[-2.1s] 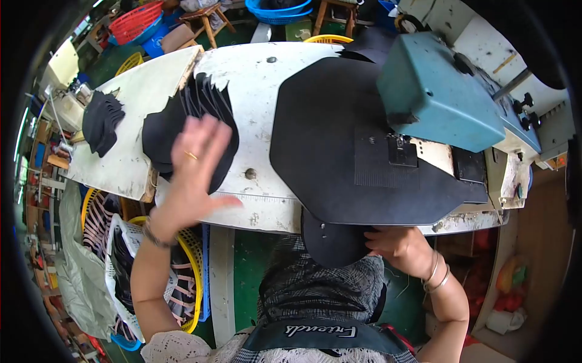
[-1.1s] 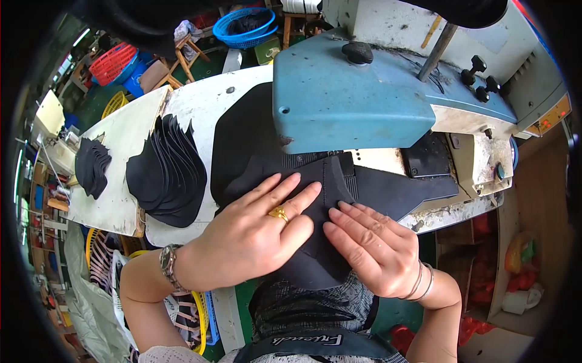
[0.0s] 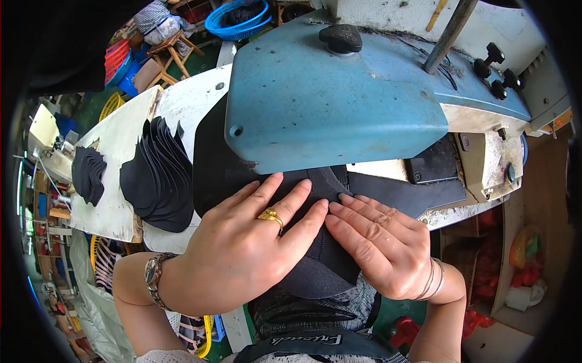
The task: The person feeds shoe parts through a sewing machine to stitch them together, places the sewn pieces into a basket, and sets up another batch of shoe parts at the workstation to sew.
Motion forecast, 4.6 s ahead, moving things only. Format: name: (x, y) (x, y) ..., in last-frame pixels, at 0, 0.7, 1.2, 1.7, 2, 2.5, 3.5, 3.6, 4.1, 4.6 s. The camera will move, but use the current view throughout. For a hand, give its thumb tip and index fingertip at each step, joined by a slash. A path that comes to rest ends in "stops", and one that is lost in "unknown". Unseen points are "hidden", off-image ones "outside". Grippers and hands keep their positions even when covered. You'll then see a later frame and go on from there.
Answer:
black shoe upper piece: (314, 231) (310, 230) (294, 209) (285, 186) (257, 173) (227, 216) (143, 169) (144, 186) (134, 186) (134, 186)
black shoe upper piece: (305, 266) (305, 266) (305, 266) (305, 266) (305, 266) (305, 266) (305, 266) (292, 264) (272, 310) (277, 243)
left hand: (285, 240)/(312, 206) (273, 227)/(307, 199) (259, 192)/(302, 179) (233, 147)/(267, 128) (243, 106)/(261, 88) (211, 222)/(224, 219) (146, 191)/(136, 163) (165, 211)/(144, 171) (266, 328)/(285, 285) (246, 268)/(239, 262)
right hand: (352, 247)/(337, 216) (351, 243)/(337, 213) (368, 240)/(351, 197) (361, 221)/(337, 181) (357, 199)/(327, 162) (351, 225)/(342, 200) (328, 284)/(306, 273) (334, 263)/(315, 249) (300, 355)/(301, 343) (334, 285)/(328, 281)

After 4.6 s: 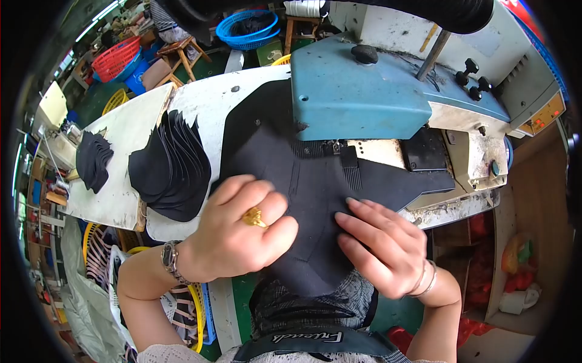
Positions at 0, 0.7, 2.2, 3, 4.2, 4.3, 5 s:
black shoe upper piece: (302, 209) (327, 204) (293, 162) (243, 227) (149, 168) stops
black shoe upper piece: (319, 244) (319, 244) (319, 244) (319, 244) (271, 286) (273, 316) (305, 199)
left hand: (272, 232)/(268, 224) (298, 209)/(335, 180) (267, 109)/(292, 94) (225, 244)/(245, 247) (278, 317)/(292, 267) (275, 313)/(289, 290) (313, 234)/(311, 227)
right hand: (350, 247)/(347, 238) (367, 222)/(360, 196) (367, 180)/(338, 148) (301, 224)/(310, 212) (320, 312)/(317, 305) (321, 334)/(322, 324) (353, 256)/(354, 240)

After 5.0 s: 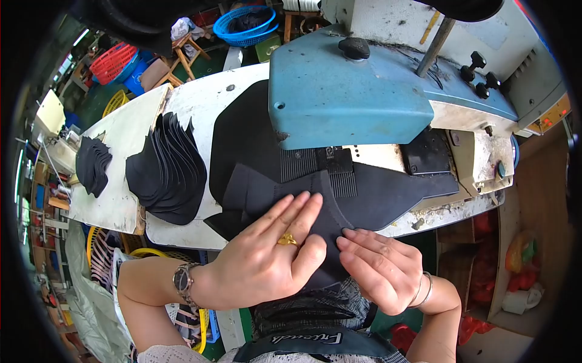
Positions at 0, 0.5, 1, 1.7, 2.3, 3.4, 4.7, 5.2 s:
black shoe upper piece: (291, 213) (305, 199) (312, 190) (314, 193) (289, 166) (152, 205) (141, 166) (141, 166)
black shoe upper piece: (306, 255) (306, 255) (306, 255) (306, 255) (306, 255) (306, 255) (314, 293) (291, 220)
left hand: (304, 245)/(302, 238) (315, 216)/(327, 186) (313, 205)/(326, 176) (292, 179)/(317, 164) (258, 130)/(283, 111) (155, 224)/(162, 209) (291, 307)/(309, 303) (259, 228)/(287, 200)
right hand: (346, 268)/(347, 253) (363, 238)/(363, 214) (366, 228)/(364, 202) (370, 219)/(355, 182) (370, 212)/(358, 178) (344, 256)/(346, 259) (343, 274)/(323, 256) (342, 245)/(329, 220)

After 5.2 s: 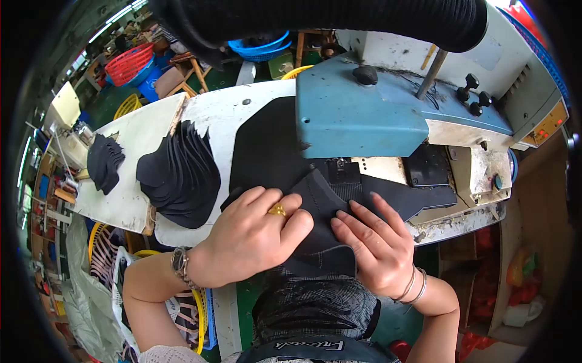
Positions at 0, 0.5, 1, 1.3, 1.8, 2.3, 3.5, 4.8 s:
black shoe upper piece: (305, 222) (325, 215) (326, 212) (322, 210) (312, 194) (299, 179) (239, 245) (168, 166)
black shoe upper piece: (315, 254) (315, 254) (315, 254) (315, 254) (315, 254) (315, 254) hidden (276, 283)
left hand: (274, 229)/(302, 203) (310, 217)/(326, 198) (312, 208)/(332, 192) (306, 203)/(326, 188) (290, 164)/(306, 159) (282, 120)/(296, 112) (219, 253)/(231, 256) (258, 276)/(267, 293)
right hand: (349, 247)/(339, 223) (368, 241)/(356, 211) (366, 233)/(356, 205) (359, 242)/(358, 203) (346, 233)/(357, 187) (332, 213)/(342, 165) (287, 250)/(308, 242) (343, 294)/(329, 294)

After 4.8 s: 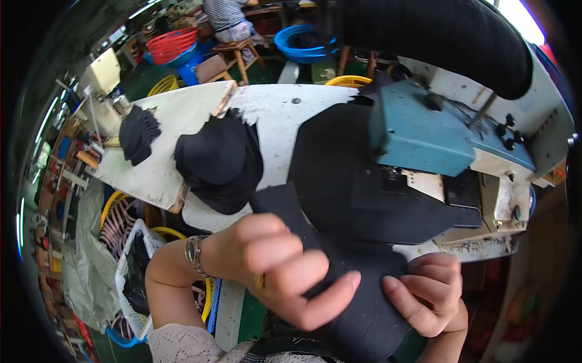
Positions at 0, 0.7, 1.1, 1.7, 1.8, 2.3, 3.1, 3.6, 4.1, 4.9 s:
black shoe upper piece: (336, 272) (379, 224) (379, 218) (377, 200) (375, 197) (363, 181) (323, 211) (272, 275) (213, 150) (217, 147)
black shoe upper piece: hidden hidden hidden hidden hidden (352, 260) (352, 260) (352, 260) (339, 261) (352, 230)
left hand: (325, 264)/(339, 278) (369, 220)/(388, 205) (369, 210)/(391, 198) (364, 183)/(384, 181) (358, 180)/(381, 178) (330, 147)/(362, 123) (304, 208)/(312, 212) (263, 273)/(265, 280) (228, 179)/(218, 142) (310, 257)/(317, 249)
right hand: (388, 290)/(384, 286) (406, 255)/(408, 236) (406, 247)/(409, 227) (414, 238)/(410, 203) (414, 234)/(407, 198) (411, 217)/(404, 184) (402, 224)/(407, 202) (422, 214)/(419, 227) (370, 270)/(367, 261) (390, 266)/(385, 248)

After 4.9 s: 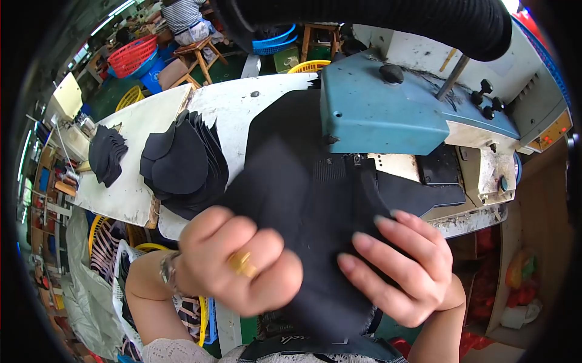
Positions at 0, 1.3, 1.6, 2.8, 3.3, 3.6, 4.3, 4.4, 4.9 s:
black shoe upper piece: (309, 231) (342, 208) (333, 198) (275, 154) (267, 241) (243, 257) (169, 164) stops
black shoe upper piece: hidden hidden (330, 253) (330, 253) (330, 253) (330, 253) (312, 253) (314, 252) (321, 252)
left hand: (270, 265)/(272, 259) (319, 200)/(350, 179) (313, 179)/(342, 169) (262, 132)/(292, 128) (258, 256)/(278, 262) (230, 274)/(244, 275) (237, 237)/(232, 186) (265, 269)/(276, 221) (292, 273)/(318, 235)
right hand: (359, 266)/(348, 250) (386, 218)/(376, 186) (393, 223)/(381, 185) (389, 185)/(384, 167) (316, 232)/(332, 227) (354, 181)/(362, 201) (346, 261)/(342, 254) (351, 257)/(346, 252) (348, 249)/(345, 243)

